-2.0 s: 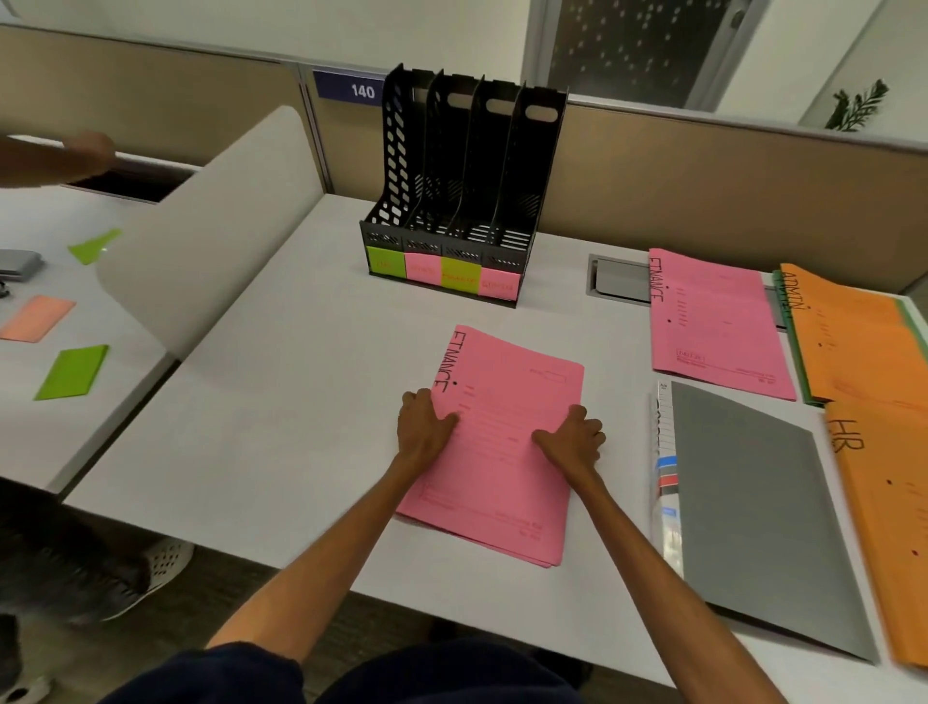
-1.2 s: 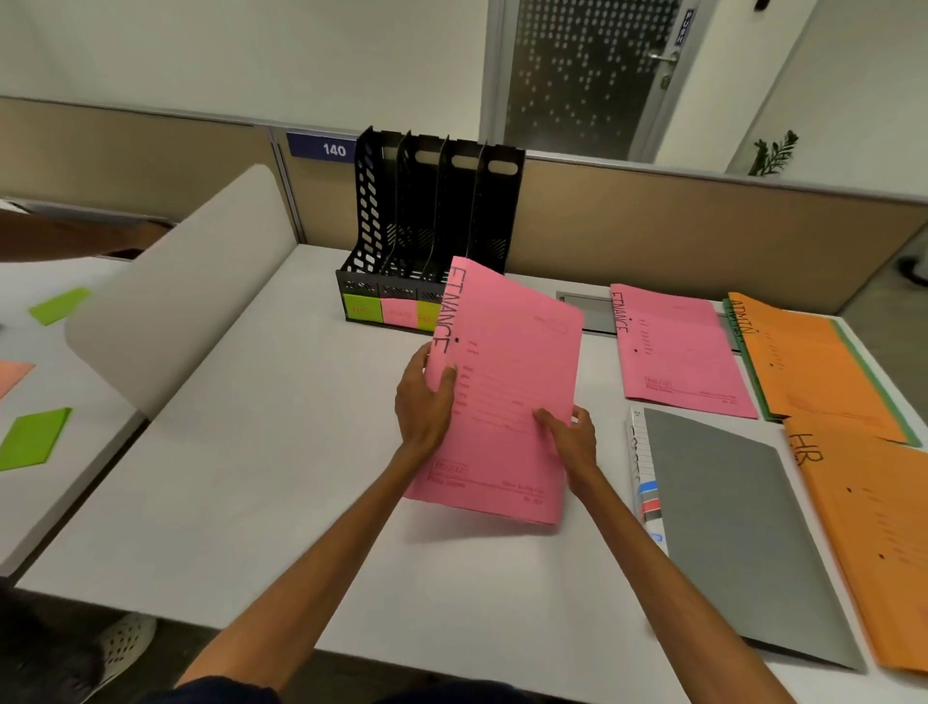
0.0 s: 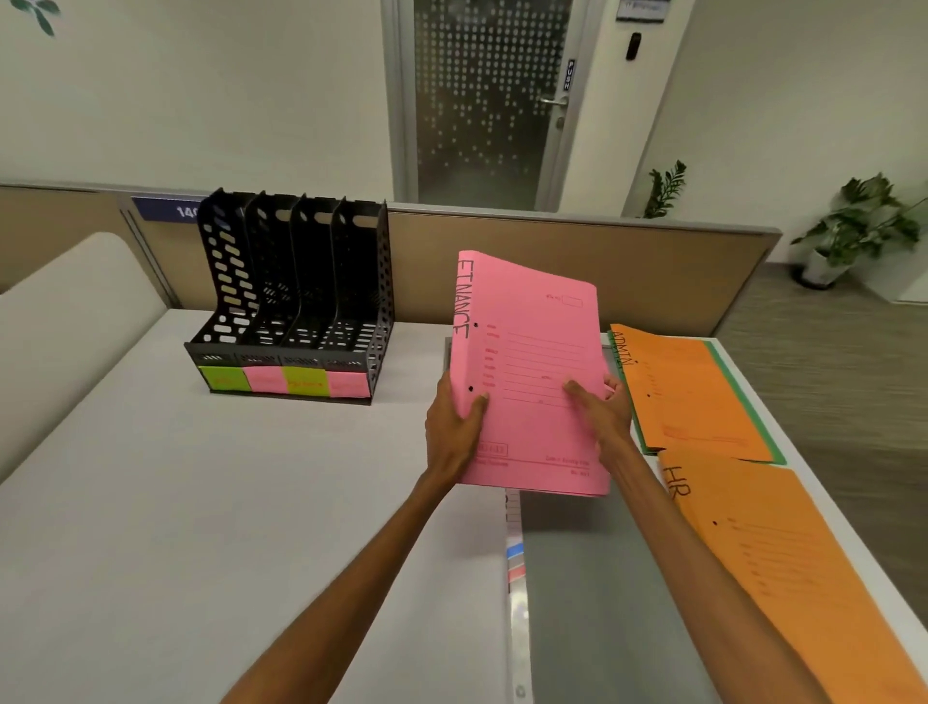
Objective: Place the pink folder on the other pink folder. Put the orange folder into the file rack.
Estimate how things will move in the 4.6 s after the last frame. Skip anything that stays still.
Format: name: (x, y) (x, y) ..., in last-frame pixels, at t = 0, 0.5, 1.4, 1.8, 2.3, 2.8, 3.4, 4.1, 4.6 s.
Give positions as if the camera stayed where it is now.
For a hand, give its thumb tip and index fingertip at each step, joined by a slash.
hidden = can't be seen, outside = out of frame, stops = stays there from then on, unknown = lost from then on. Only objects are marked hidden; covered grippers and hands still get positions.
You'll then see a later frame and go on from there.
pink FINANCE folder: (528, 377) (558, 368) (552, 391) (553, 390) (557, 382) stops
orange HR folder: (783, 573) (783, 573) (783, 573) (783, 573) (783, 573) (783, 573) (783, 573) (783, 573) (754, 568)
left hand: (486, 391)/(461, 371) (537, 361)/(517, 358) (535, 404)/(516, 383) (537, 411)/(518, 386) (537, 411)/(517, 389) (543, 439)/(532, 420) (549, 500)/(549, 476) (617, 577)/(617, 552) (740, 613)/(720, 597)
right hand: (565, 380)/(601, 377) (606, 396)/(629, 387) (596, 415)/(613, 400) (591, 420)/(606, 404) (585, 420)/(598, 403) (599, 446)/(608, 432) (629, 524)/(637, 510) (711, 618)/(726, 603) (833, 653)/(870, 645)

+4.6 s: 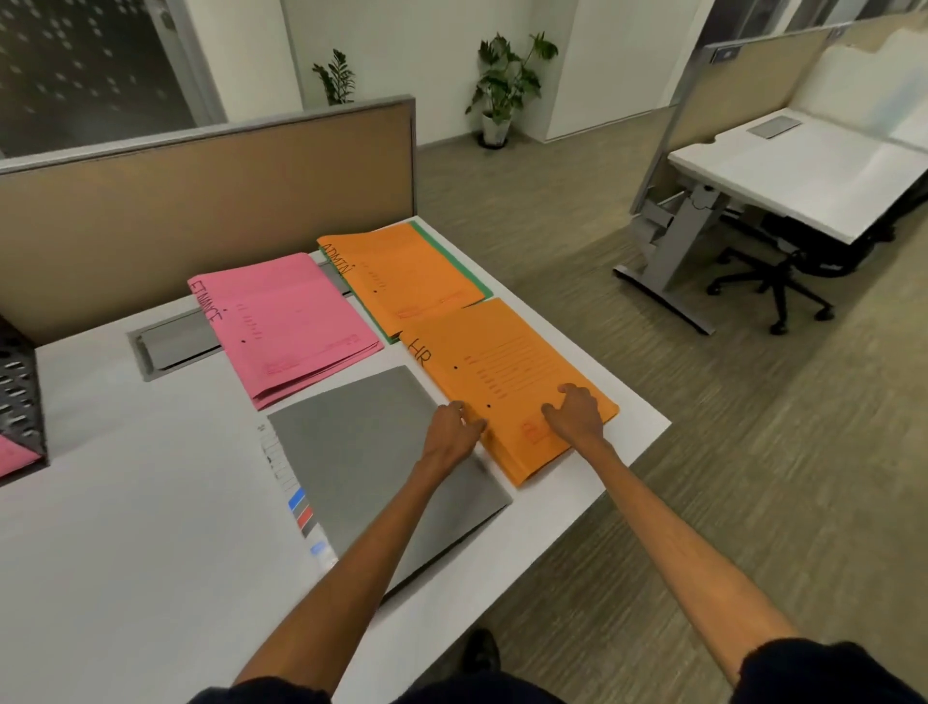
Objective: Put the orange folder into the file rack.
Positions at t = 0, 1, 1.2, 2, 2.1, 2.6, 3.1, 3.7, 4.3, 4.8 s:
orange HR folder: (508, 380) (501, 387) (505, 376) (325, 359) (284, 370) (34, 454) outside outside outside outside
left hand: (485, 420)/(472, 418) (492, 391)/(467, 392) (486, 380)/(462, 375) (258, 408)/(227, 395) (204, 434)/(171, 420) outside outside outside outside outside
right hand: (544, 406)/(563, 387) (569, 392)/(598, 393) (573, 382)/(600, 390) (398, 385)/(418, 373) (359, 402)/(378, 388) (50, 492)/(119, 414) outside unknown

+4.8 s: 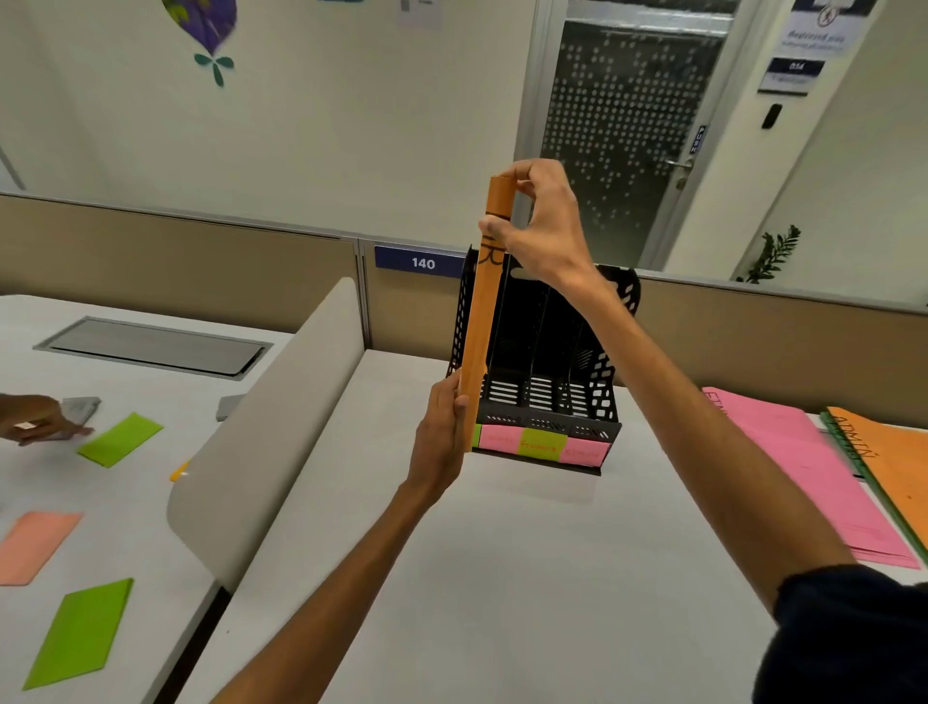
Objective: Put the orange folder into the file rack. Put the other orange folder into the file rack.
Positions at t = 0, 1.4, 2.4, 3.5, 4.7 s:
orange HR folder: (483, 308) (474, 292) (476, 301) (459, 316) (459, 316)
left hand: (468, 389)/(469, 369) (455, 383)/(442, 401) (462, 380)/(428, 377) (475, 411)/(451, 394) (904, 599)/(867, 569)
right hand: (484, 214)/(509, 176) (468, 212)/(489, 184) (480, 235)/(499, 212) (498, 352)/(503, 324) outside

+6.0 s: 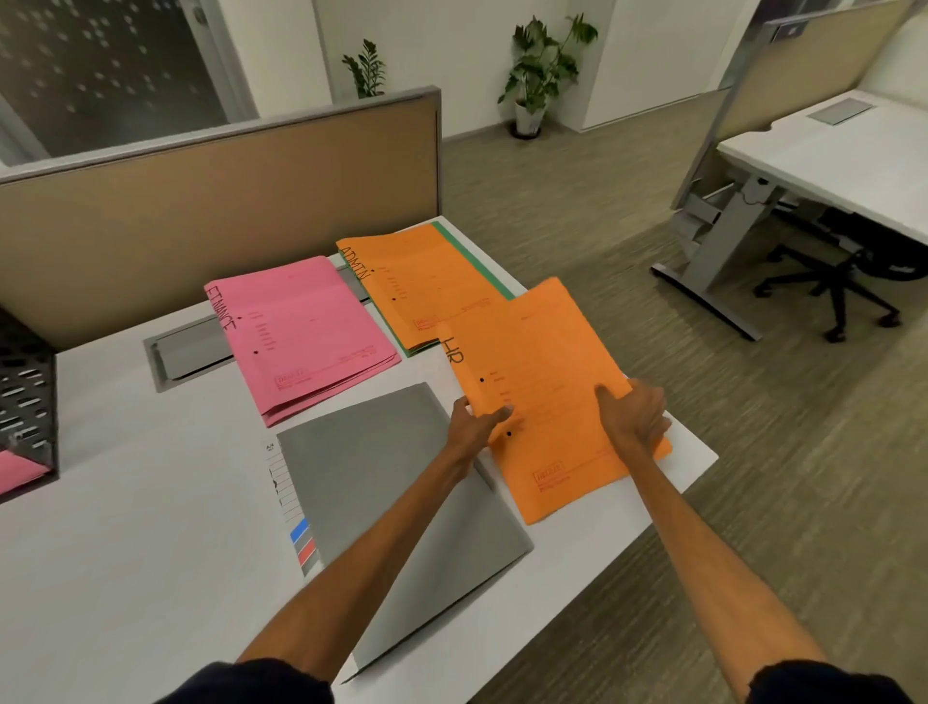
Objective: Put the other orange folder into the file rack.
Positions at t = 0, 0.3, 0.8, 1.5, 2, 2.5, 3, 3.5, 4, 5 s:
orange HR folder: (551, 395) (526, 351) (416, 353) (56, 486) outside outside hidden hidden outside outside
left hand: (512, 407)/(481, 398) (504, 383)/(474, 373) (377, 366)/(366, 373) (62, 469)/(84, 477) outside outside outside outside outside outside
right hand: (601, 386)/(619, 393) (594, 340)/(610, 353) (504, 340)/(518, 339) (1, 340)/(37, 260) outside outside unknown

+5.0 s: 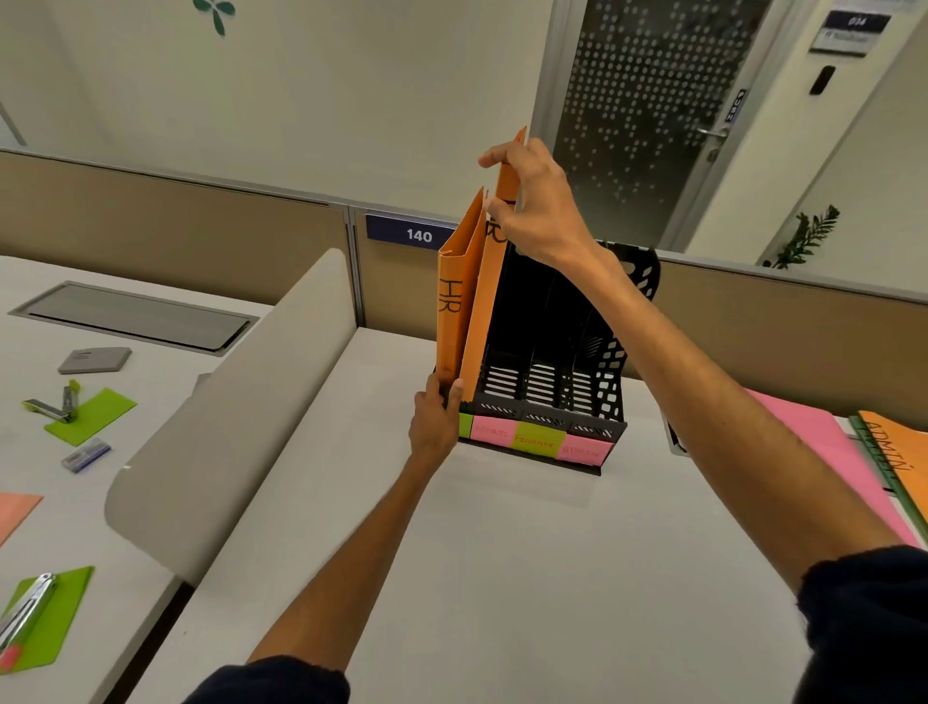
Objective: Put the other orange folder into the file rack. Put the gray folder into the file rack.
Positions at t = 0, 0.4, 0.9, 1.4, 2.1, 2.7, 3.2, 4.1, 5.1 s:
orange HR folder: (487, 283) (489, 283) (493, 266) (493, 264) (485, 269) (471, 272) (461, 301) (466, 289) (466, 289)
left hand: (461, 384)/(448, 376) (466, 388)/(454, 388) (464, 378)/(457, 391) (459, 373)/(457, 392) (466, 376)/(450, 377) (447, 367)/(431, 371) (445, 364)/(423, 353) (506, 403)/(489, 384) (819, 612)/(739, 570)
right hand: (487, 197)/(484, 159) (496, 189)/(495, 157) (505, 186)/(506, 146) (491, 193)/(521, 165) (484, 191)/(511, 175) (451, 205)/(470, 188) (442, 281)/(448, 245) (567, 367)/(569, 340) outside

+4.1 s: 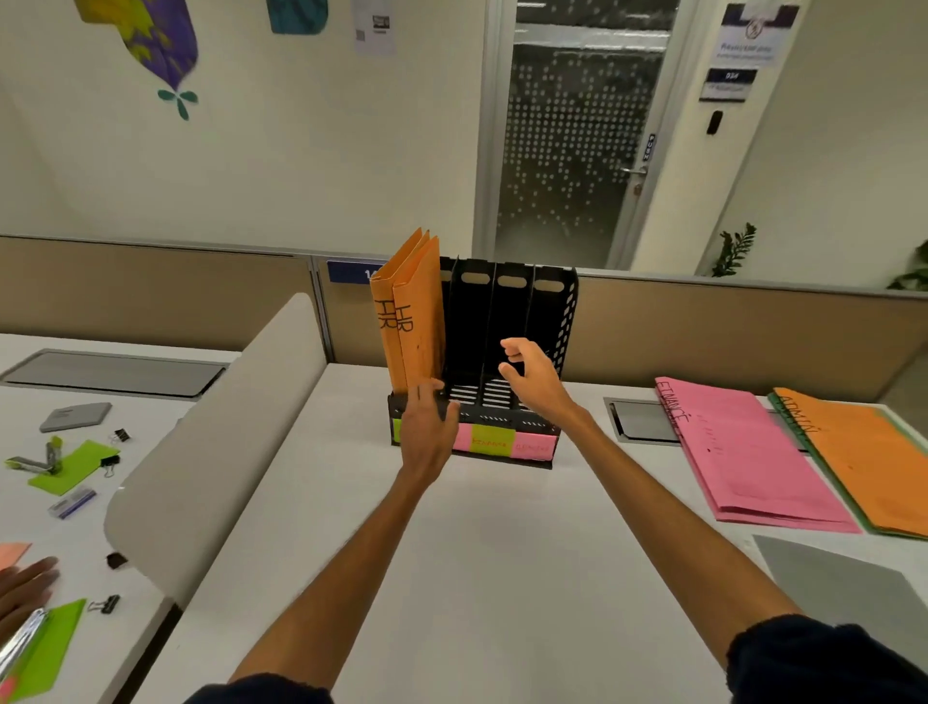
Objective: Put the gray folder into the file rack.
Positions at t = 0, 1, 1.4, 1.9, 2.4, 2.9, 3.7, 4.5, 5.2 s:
gray SPORTS folder: (848, 592) (848, 592) outside (917, 675) (813, 558) (652, 449) (465, 332) (457, 309) (457, 304)
left hand: (456, 401)/(441, 387) (735, 545)/(673, 526) (824, 616)/(764, 628) (831, 609)/(782, 585) (761, 522)/(706, 496) (627, 431)/(571, 401) (484, 360)/(436, 333) (477, 392)/(452, 375) (463, 402)/(446, 379)
right hand: (503, 364)/(503, 343) (844, 568)/(857, 545) outside (920, 632)/outside (801, 507)/(828, 505) (605, 334)/(602, 295) (452, 252)/(470, 213) (453, 272)/(453, 217) (453, 271)/(451, 229)

